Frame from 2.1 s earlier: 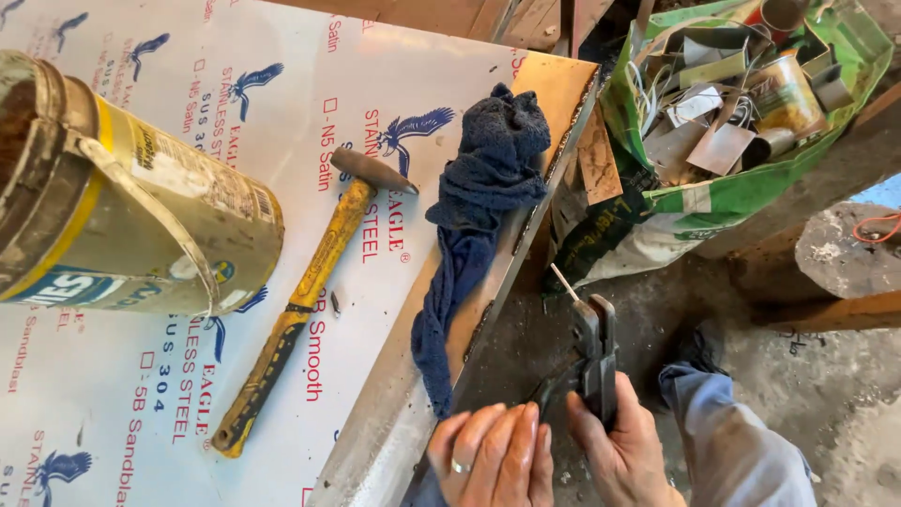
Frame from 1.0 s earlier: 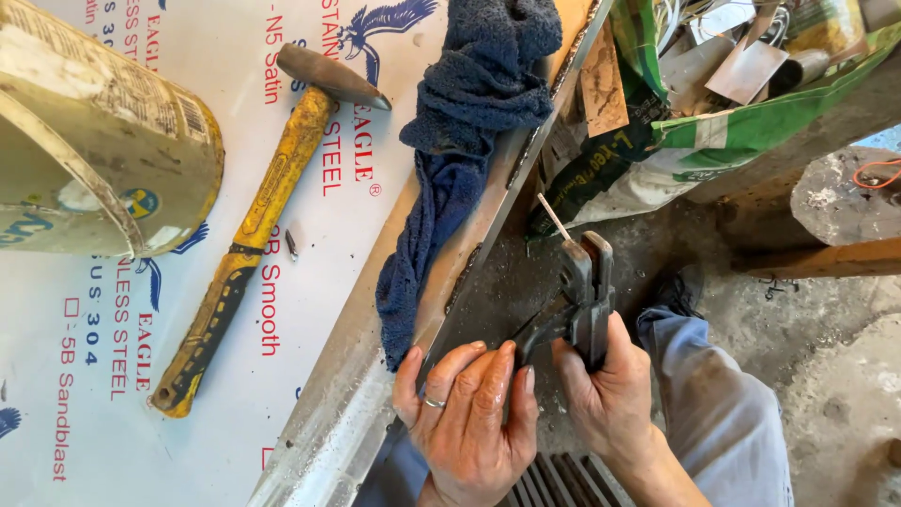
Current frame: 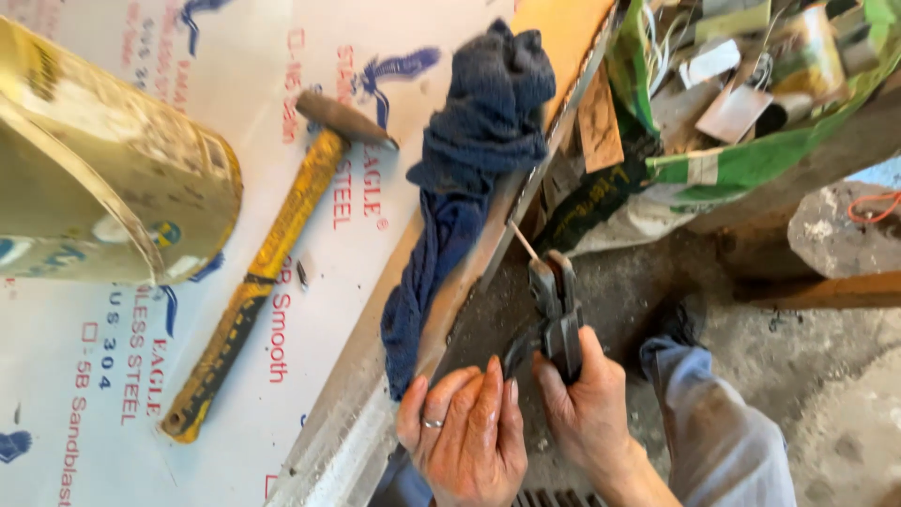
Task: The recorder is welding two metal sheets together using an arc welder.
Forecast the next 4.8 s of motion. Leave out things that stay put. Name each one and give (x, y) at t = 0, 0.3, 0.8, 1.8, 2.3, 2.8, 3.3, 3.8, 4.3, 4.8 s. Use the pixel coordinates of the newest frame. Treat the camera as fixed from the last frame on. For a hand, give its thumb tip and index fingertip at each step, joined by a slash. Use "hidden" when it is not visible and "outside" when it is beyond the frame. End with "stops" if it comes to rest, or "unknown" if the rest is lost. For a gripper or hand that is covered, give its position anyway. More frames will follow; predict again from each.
black electrode holder with welding rod: (558, 321) (560, 320) (621, 339) (631, 336) (625, 335) (600, 356) (604, 381) (565, 412) (563, 410) (534, 401)
dark blue rag: (467, 176) (467, 176) (467, 176) (467, 176) (467, 176) (460, 120) (440, 111) (427, 132) (423, 189) (408, 219)
left hand: (508, 379)/(493, 360) (511, 383)/(497, 364) (542, 409)/(519, 384) (407, 356)/(355, 332) (404, 350)/(356, 313) (369, 328)/(354, 317) (345, 321)/(333, 323) (367, 298)/(346, 299) (417, 303)/(404, 245) (412, 357)/(406, 311)
right hand: (541, 353)/(554, 353) (543, 352)/(557, 352) (584, 368)/(586, 356) (595, 364)/(596, 351) (587, 362)/(586, 364) (568, 386)/(564, 373) (573, 419)/(576, 413) (541, 446)/(542, 443) (539, 445)/(537, 432) (520, 436)/(524, 423)

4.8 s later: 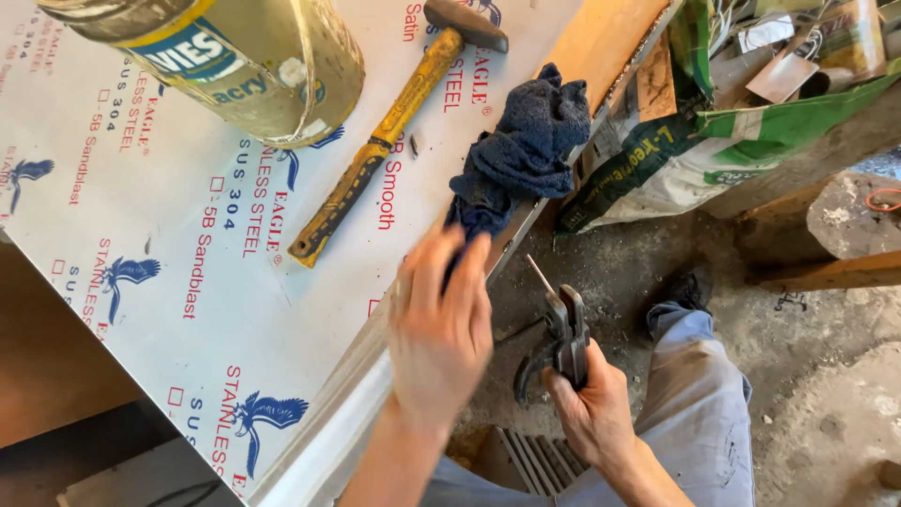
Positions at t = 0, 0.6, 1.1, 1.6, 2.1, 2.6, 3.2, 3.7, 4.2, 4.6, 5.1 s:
black electrode holder with welding rod: (567, 342) (611, 319) (601, 315) (566, 334) (558, 337) (555, 330) (563, 346) (561, 340) (560, 321) (559, 338) (555, 334)
dark blue rag: (514, 162) (485, 213) (447, 245) (447, 245) (447, 245) (447, 245) (519, 190) (483, 233) (507, 227) (563, 177) (563, 177)
left hand: (491, 280)/(494, 240) (526, 253)/(518, 254) (525, 367)/(517, 354) (509, 397)/(504, 378) (510, 391)/(503, 374) (509, 387)/(502, 370) (489, 291)/(480, 259) (480, 278)/(472, 254) (511, 369)/(494, 350) (519, 376)/(510, 359) (517, 374)/(510, 358)
right hand: (552, 370)/(557, 359) (560, 325)/(565, 342) (588, 345)/(592, 360) (551, 362)/(560, 356) (547, 364)/(555, 358) (546, 362)/(554, 360) (550, 372)/(557, 366) (547, 370)/(556, 367) (544, 352)/(553, 349) (543, 363)/(552, 359) (542, 361)/(551, 362)

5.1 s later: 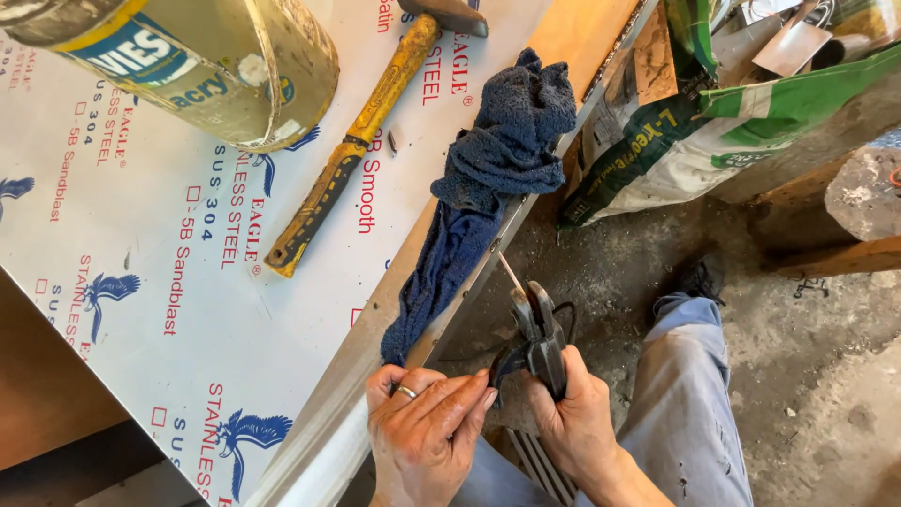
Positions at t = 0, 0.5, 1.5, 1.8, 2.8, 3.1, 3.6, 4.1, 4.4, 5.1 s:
left hand: (493, 391)/(483, 375) (493, 392)/(486, 377) (491, 392)/(485, 375) (491, 395)/(484, 377) (489, 399)/(481, 381) (484, 405)/(480, 385) stops
right hand: (529, 372)/(538, 373) (527, 373)/(539, 376) (528, 374)/(535, 373) (527, 375)/(536, 376) (526, 380)/(532, 372) (530, 388)/(539, 367) stops

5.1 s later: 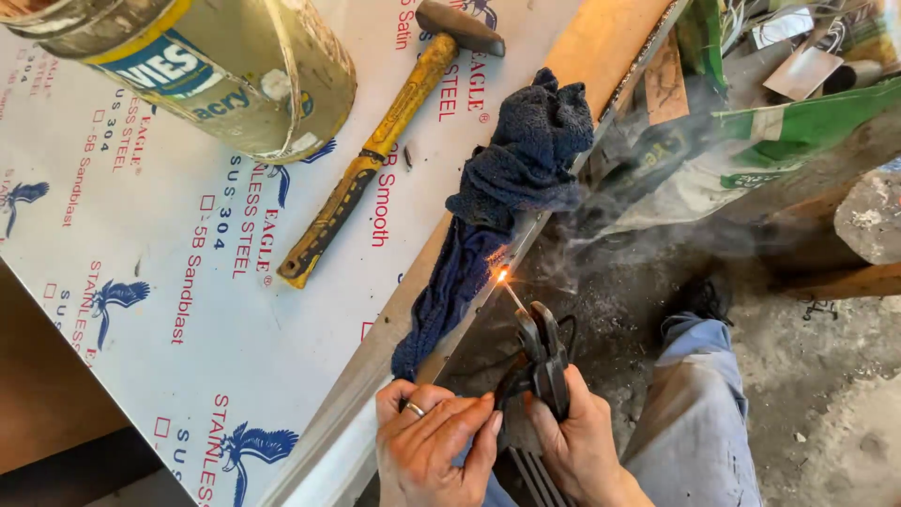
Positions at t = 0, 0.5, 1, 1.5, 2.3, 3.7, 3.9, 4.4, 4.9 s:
left hand: (497, 419)/(489, 401) (498, 417)/(489, 403) (491, 415)/(487, 405) (490, 420)/(477, 406) (491, 420)/(479, 409) (487, 423)/(478, 412) stops

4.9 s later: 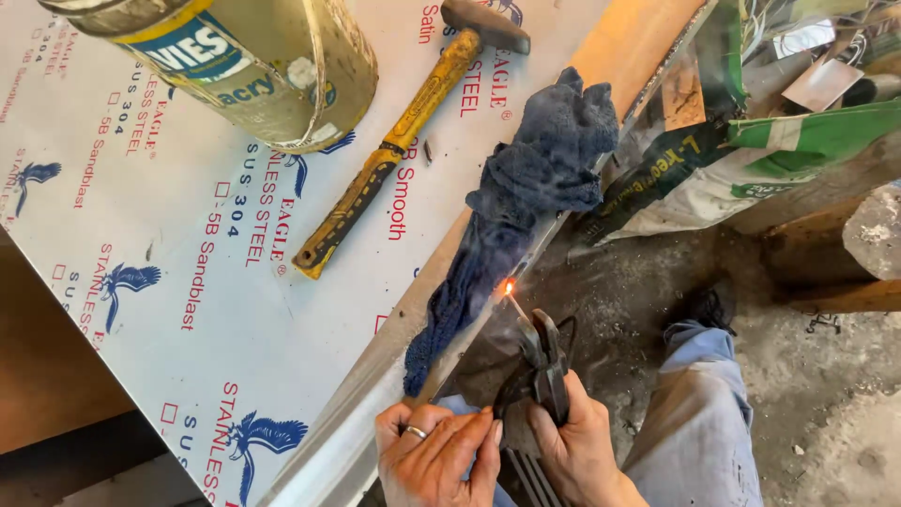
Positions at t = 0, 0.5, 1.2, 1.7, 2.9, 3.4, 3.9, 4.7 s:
left hand: (496, 428)/(485, 416) (499, 431)/(490, 421) (486, 427)/(482, 422) (489, 429)/(479, 421) (491, 434)/(480, 430) (491, 440)/(480, 430) (478, 432)/(471, 423) (479, 437)/(472, 426)
right hand: (535, 403)/(539, 392) (535, 403)/(538, 387) (528, 397)/(536, 375) (528, 404)/(530, 389) (527, 406)/(527, 384) (532, 407)/(535, 376) (522, 402)/(524, 382) (523, 405)/(521, 381)

